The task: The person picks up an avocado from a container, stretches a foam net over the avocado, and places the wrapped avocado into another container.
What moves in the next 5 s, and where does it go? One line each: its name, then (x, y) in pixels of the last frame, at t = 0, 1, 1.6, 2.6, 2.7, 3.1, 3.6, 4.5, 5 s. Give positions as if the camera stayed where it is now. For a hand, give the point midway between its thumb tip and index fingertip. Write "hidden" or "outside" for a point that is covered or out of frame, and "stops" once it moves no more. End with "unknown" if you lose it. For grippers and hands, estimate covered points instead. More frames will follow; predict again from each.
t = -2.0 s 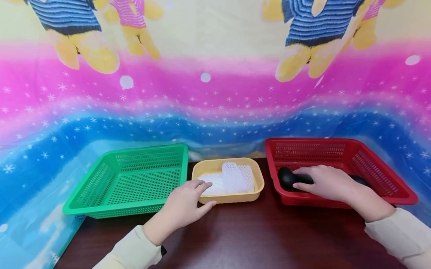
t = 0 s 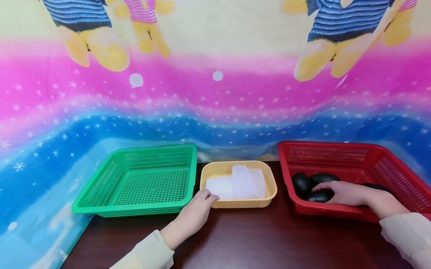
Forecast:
dark green avocado: (321, 196) (327, 193) (324, 186) (298, 189) (295, 192) (282, 203) (272, 223) (263, 234) (261, 235)
right hand: (320, 198) (327, 195) (321, 187) (294, 188) (291, 190) (279, 200) (269, 221) (259, 234) (258, 235)

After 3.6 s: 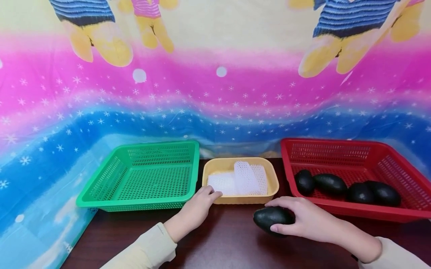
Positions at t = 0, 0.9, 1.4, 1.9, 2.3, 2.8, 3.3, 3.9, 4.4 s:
dark green avocado: (274, 220) (265, 231) (263, 231) (260, 236) (261, 236) (262, 241) (262, 243) (263, 245) (263, 248)
left hand: (218, 198) (218, 198) (219, 198) (221, 200) (225, 198) (241, 187) (250, 181) (247, 181) (247, 172)
right hand: (271, 218) (261, 230) (261, 231) (261, 232) (262, 234) (262, 238) (262, 240) stops

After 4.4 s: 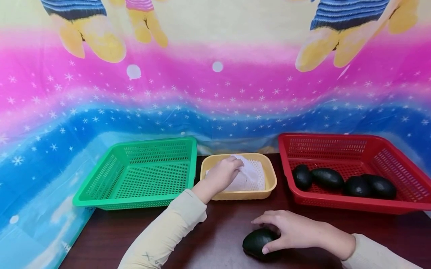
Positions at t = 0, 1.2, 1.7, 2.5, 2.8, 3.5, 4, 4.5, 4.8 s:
white foam net sleeve: (242, 171) (241, 178) (238, 190) (240, 202) (240, 204) (237, 206) (236, 208) (236, 208) (233, 210)
left hand: (245, 168) (241, 180) (236, 192) (242, 205) (246, 207) (236, 207) (228, 207) (230, 211) (235, 211)
right hand: (259, 237) (260, 219) (261, 205) (251, 212) (251, 212) (250, 215) (256, 216) (251, 217) (246, 219)

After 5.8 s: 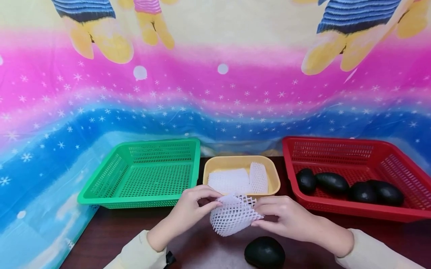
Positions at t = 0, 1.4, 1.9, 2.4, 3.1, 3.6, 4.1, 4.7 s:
white foam net sleeve: (234, 214) (234, 214) (233, 213) (230, 214) (220, 208) (213, 210) (216, 214) (221, 220)
left hand: (225, 203) (222, 210) (218, 207) (235, 215) (221, 209) (216, 212) (218, 216) (222, 224)
right hand: (254, 226) (254, 222) (254, 224) (248, 226) (250, 214) (263, 236) (265, 254) (264, 252)

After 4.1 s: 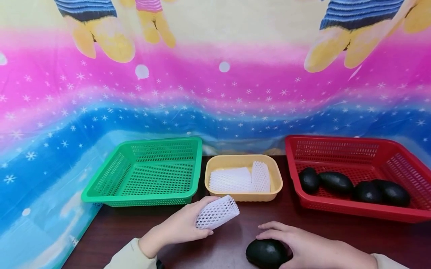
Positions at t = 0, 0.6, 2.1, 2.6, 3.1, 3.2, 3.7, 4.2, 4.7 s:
dark green avocado: (267, 253) (265, 251) (261, 216) (252, 219) (248, 225) (246, 224) (241, 222) (239, 222) (237, 222)
white foam net sleeve: (218, 213) (223, 219) (226, 219) (227, 221) (227, 225) (227, 224) (231, 221) (235, 222) (235, 222)
left hand: (220, 215) (224, 223) (229, 221) (229, 223) (234, 227) (233, 226) (237, 223) (243, 223) (242, 223)
right hand: (267, 254) (265, 252) (262, 218) (254, 220) (250, 226) stops

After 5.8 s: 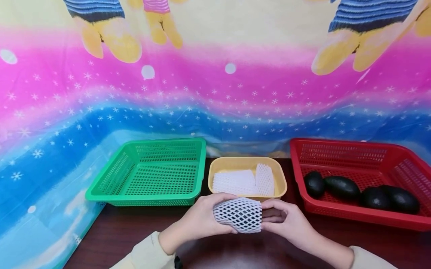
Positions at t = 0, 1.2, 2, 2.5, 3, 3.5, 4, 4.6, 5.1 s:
dark green avocado: (237, 214) (237, 213) (235, 211) (220, 197) (190, 179) (167, 166) (151, 162) (137, 169) (133, 172)
white foam net sleeve: (238, 214) (239, 213) (237, 211) (222, 196) (192, 178) (169, 164) (152, 161) (138, 167) (134, 171)
left hand: (241, 215) (242, 216) (240, 213) (226, 197) (195, 179) (169, 166) (152, 162) (138, 170) (134, 174)
right hand: (261, 217) (255, 216) (256, 210) (269, 197) (297, 177) (329, 167) (345, 165) (347, 178) (340, 184)

